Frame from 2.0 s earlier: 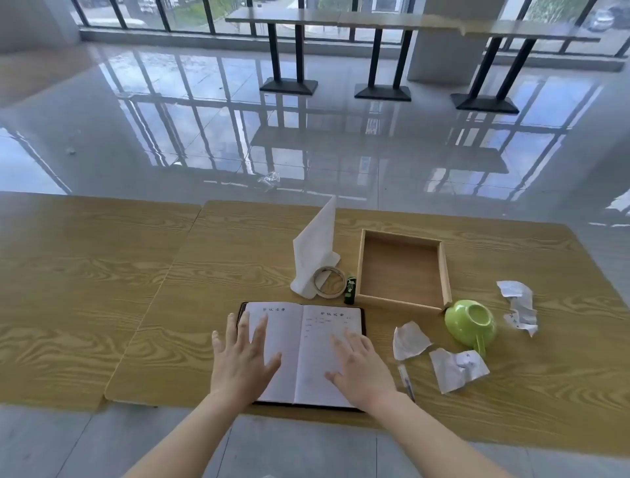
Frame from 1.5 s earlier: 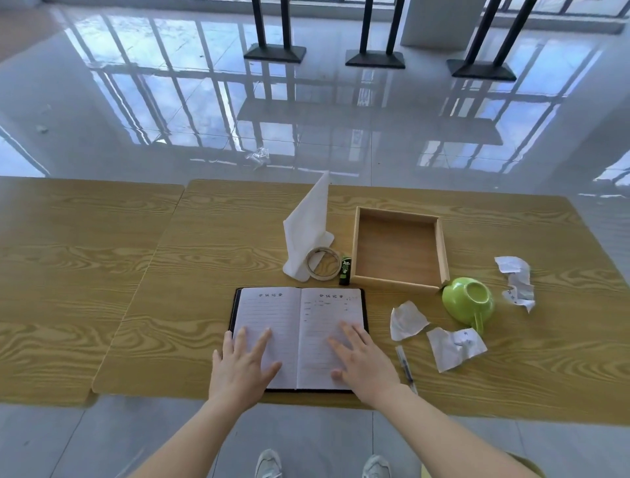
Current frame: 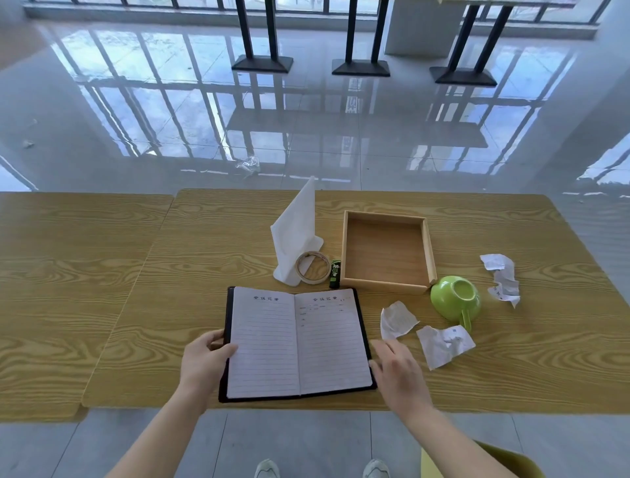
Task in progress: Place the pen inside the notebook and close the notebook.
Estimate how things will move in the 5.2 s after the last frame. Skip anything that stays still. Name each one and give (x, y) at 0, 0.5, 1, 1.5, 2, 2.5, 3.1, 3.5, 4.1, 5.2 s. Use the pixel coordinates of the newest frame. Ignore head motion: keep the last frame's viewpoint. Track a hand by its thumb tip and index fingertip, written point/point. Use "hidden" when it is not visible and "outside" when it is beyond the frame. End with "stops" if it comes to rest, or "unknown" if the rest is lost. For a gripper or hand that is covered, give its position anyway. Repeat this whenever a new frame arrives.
black notebook: (296, 344) (323, 343) (331, 335) (326, 338) (328, 341) (328, 341) (328, 341) (328, 341) (326, 341) (299, 351)
pen: hidden hidden hidden hidden (396, 357) (396, 360) (396, 361) (399, 359) (399, 359) (299, 360)
left hand: (234, 347)/(229, 333) (291, 330)/(287, 305) (347, 336)/(346, 323) (369, 357)/(358, 340) (337, 408)/(334, 356) (322, 411)/(321, 363) (362, 375)/(336, 356) (362, 351)/(338, 321) (347, 340)/(340, 326) (257, 345)/(274, 313)
right hand: (373, 368)/(370, 348) (367, 348)/(364, 336) (368, 339)/(359, 347) (372, 341)/(361, 343) (389, 362)/(399, 363) (391, 367)/(396, 363) (392, 368)/(398, 366) (392, 368)/(399, 366) (394, 368)/(399, 366) (300, 333)/(301, 328)

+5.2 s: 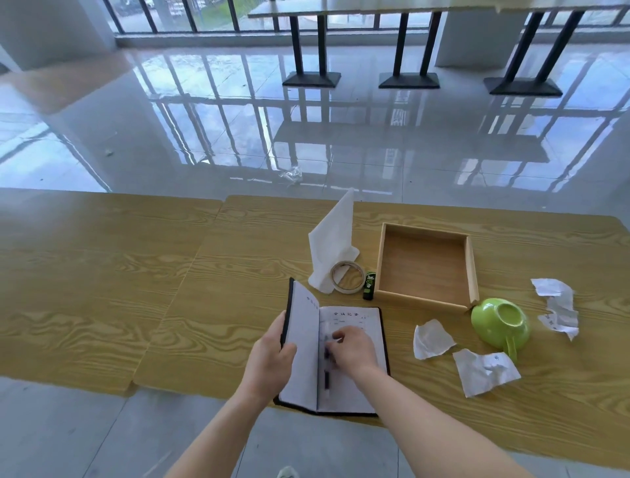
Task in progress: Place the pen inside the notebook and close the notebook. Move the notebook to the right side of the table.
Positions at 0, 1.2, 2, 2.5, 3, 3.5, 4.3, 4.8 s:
black notebook: (327, 357) (356, 352) (356, 358) (352, 361) (355, 353) (416, 355) (600, 311) outside
left hand: (287, 346)/(305, 317) (385, 357)/(376, 339) (348, 373)/(337, 342) (338, 376)/(324, 342) (339, 367)/(328, 329) (392, 363)/(391, 319) (567, 320)/(554, 281) (629, 332)/(623, 305)
right hand: (330, 340)/(331, 336) (401, 354)/(390, 365) (378, 364)/(385, 353) (377, 367)/(382, 364) (383, 361)/(386, 358) (444, 376)/(446, 375) (616, 336)/(619, 335) outside

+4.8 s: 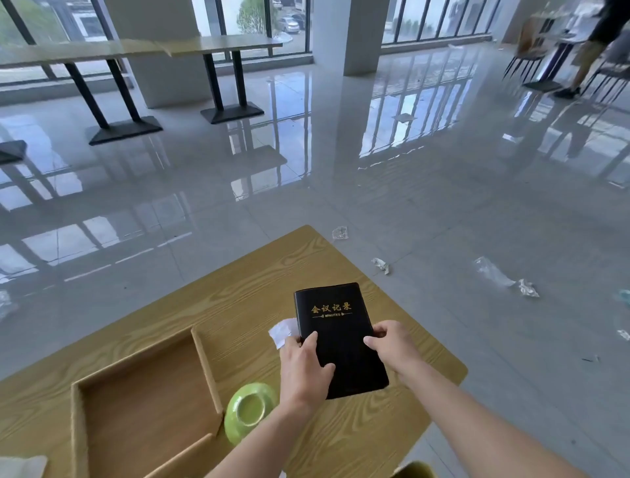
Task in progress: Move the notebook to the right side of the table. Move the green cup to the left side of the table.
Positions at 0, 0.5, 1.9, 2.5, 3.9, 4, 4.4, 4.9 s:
black notebook: (340, 339) (355, 311) (335, 286) stops
green cup: (251, 413) (251, 413) (251, 413) (251, 413) (251, 415) (250, 415) (252, 405) (234, 398)
left hand: (330, 362)/(319, 335) (356, 334)/(339, 309) (353, 314)/(338, 285) (319, 317)/(312, 289) (244, 461)/(238, 428) (242, 461)/(236, 423) (246, 434)/(229, 414) (220, 427)/(211, 412)
right hand: (367, 339)/(364, 338) (376, 302)/(375, 301) (355, 274)/(355, 265) (351, 272)/(352, 258) (247, 443)/(236, 384) (248, 438)/(236, 385) (250, 433)/(242, 380) (230, 430)/(232, 378)

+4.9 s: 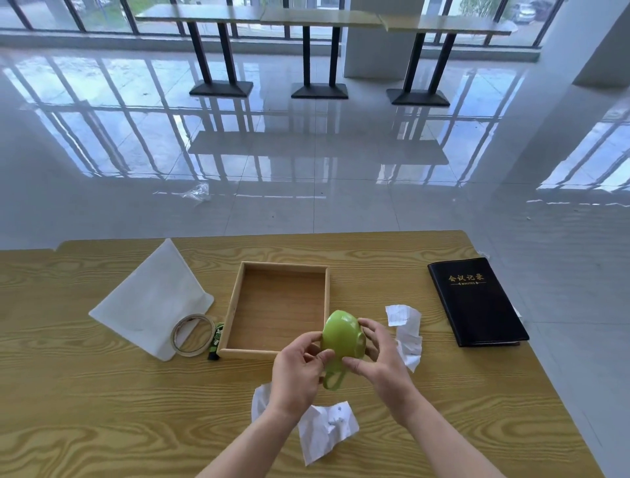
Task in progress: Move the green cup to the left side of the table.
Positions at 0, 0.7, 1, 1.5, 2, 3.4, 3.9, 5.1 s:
green cup: (344, 339) (278, 352) (236, 363) (168, 391) (151, 397) outside outside outside
left hand: (333, 352)/(331, 336) (248, 385)/(233, 360) (202, 403)/(201, 401) (123, 439)/(122, 441) (105, 442)/(101, 445) outside outside outside
right hand: (340, 359)/(354, 322) (294, 350)/(290, 335) (250, 358)/(243, 343) (178, 384)/(164, 369) (157, 390)/(146, 375) (69, 444)/(77, 392) (69, 445)/(77, 394) (84, 428)/(97, 394)

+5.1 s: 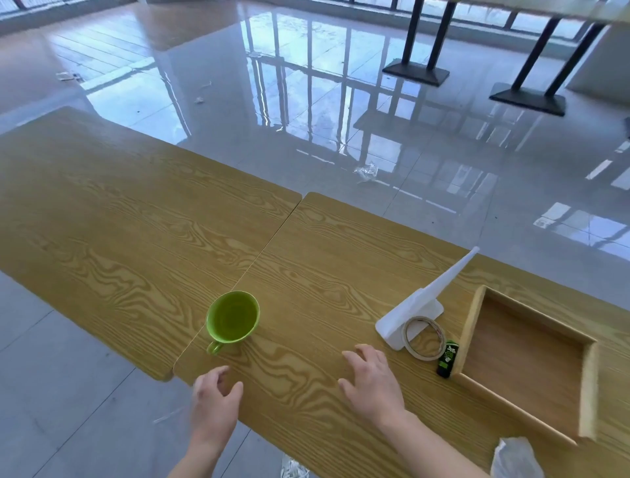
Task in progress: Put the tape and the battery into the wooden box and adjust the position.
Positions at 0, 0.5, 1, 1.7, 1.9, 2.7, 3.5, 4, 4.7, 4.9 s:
white plastic sign stand: (420, 303) (420, 303) (428, 297) (419, 294) (419, 294) (392, 280) (342, 226) (325, 206) (323, 201) (321, 192)
roll of tape: (424, 338) (424, 338) (424, 338) (415, 337) (418, 338) (401, 316) (353, 259) (335, 237) (331, 230) (327, 219)
black and green battery: (447, 359) (447, 359) (447, 359) (447, 359) (447, 359) (420, 333) (371, 279) (352, 258) (348, 255) (348, 255)
shallow wooden box: (527, 363) (527, 363) (527, 363) (529, 360) (522, 365) (486, 354) (429, 296) (409, 274) stops
left hand: (239, 383)/(228, 369) (382, 339)/(371, 314) (414, 305)/(420, 307) (399, 308)/(415, 295) (400, 314)/(416, 294) (385, 303)/(391, 277) (333, 241)/(340, 216) (312, 217)/(317, 199) (312, 212)/(312, 199) (308, 195)/(311, 190)
right hand: (338, 377)/(344, 349) (435, 334)/(434, 324) (454, 287)/(465, 263) (470, 318)/(480, 307) (465, 352)/(476, 360) (419, 344)/(430, 349) (370, 288)/(377, 291) (352, 267)/(359, 269) (354, 220)/(359, 216) (343, 151)/(336, 157)

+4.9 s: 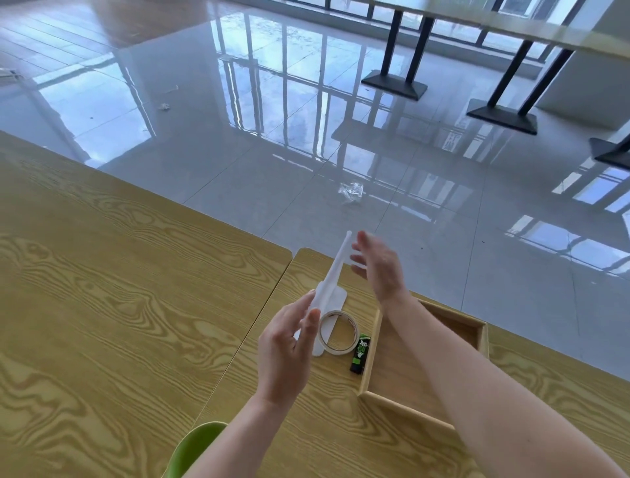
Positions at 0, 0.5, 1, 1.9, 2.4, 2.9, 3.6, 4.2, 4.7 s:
white plastic sign stand: (329, 291) (319, 281) (301, 266) stops
roll of tape: (339, 332) (327, 325) (309, 305) (311, 303) (325, 305) (335, 307) (379, 331) (431, 349) (423, 331)
black and green battery: (360, 354) (360, 354) (360, 354) (360, 354) (355, 362) (355, 351) (392, 319) stops
left hand: (314, 309)/(315, 290) (303, 299)/(304, 282) (286, 278)/(287, 262) (274, 294)/(272, 284) (327, 313)/(339, 286) (335, 324)/(337, 294) (380, 351)/(378, 305) (434, 360)/(430, 321) (382, 343)/(380, 311)
right hand: (356, 231)/(345, 236) (321, 234)/(325, 226) (304, 219)/(308, 212) (338, 242)/(347, 239) (347, 374)/(356, 345) (353, 364)/(360, 349) (388, 335)/(392, 304) (433, 339)/(433, 334) (446, 322)/(444, 320)

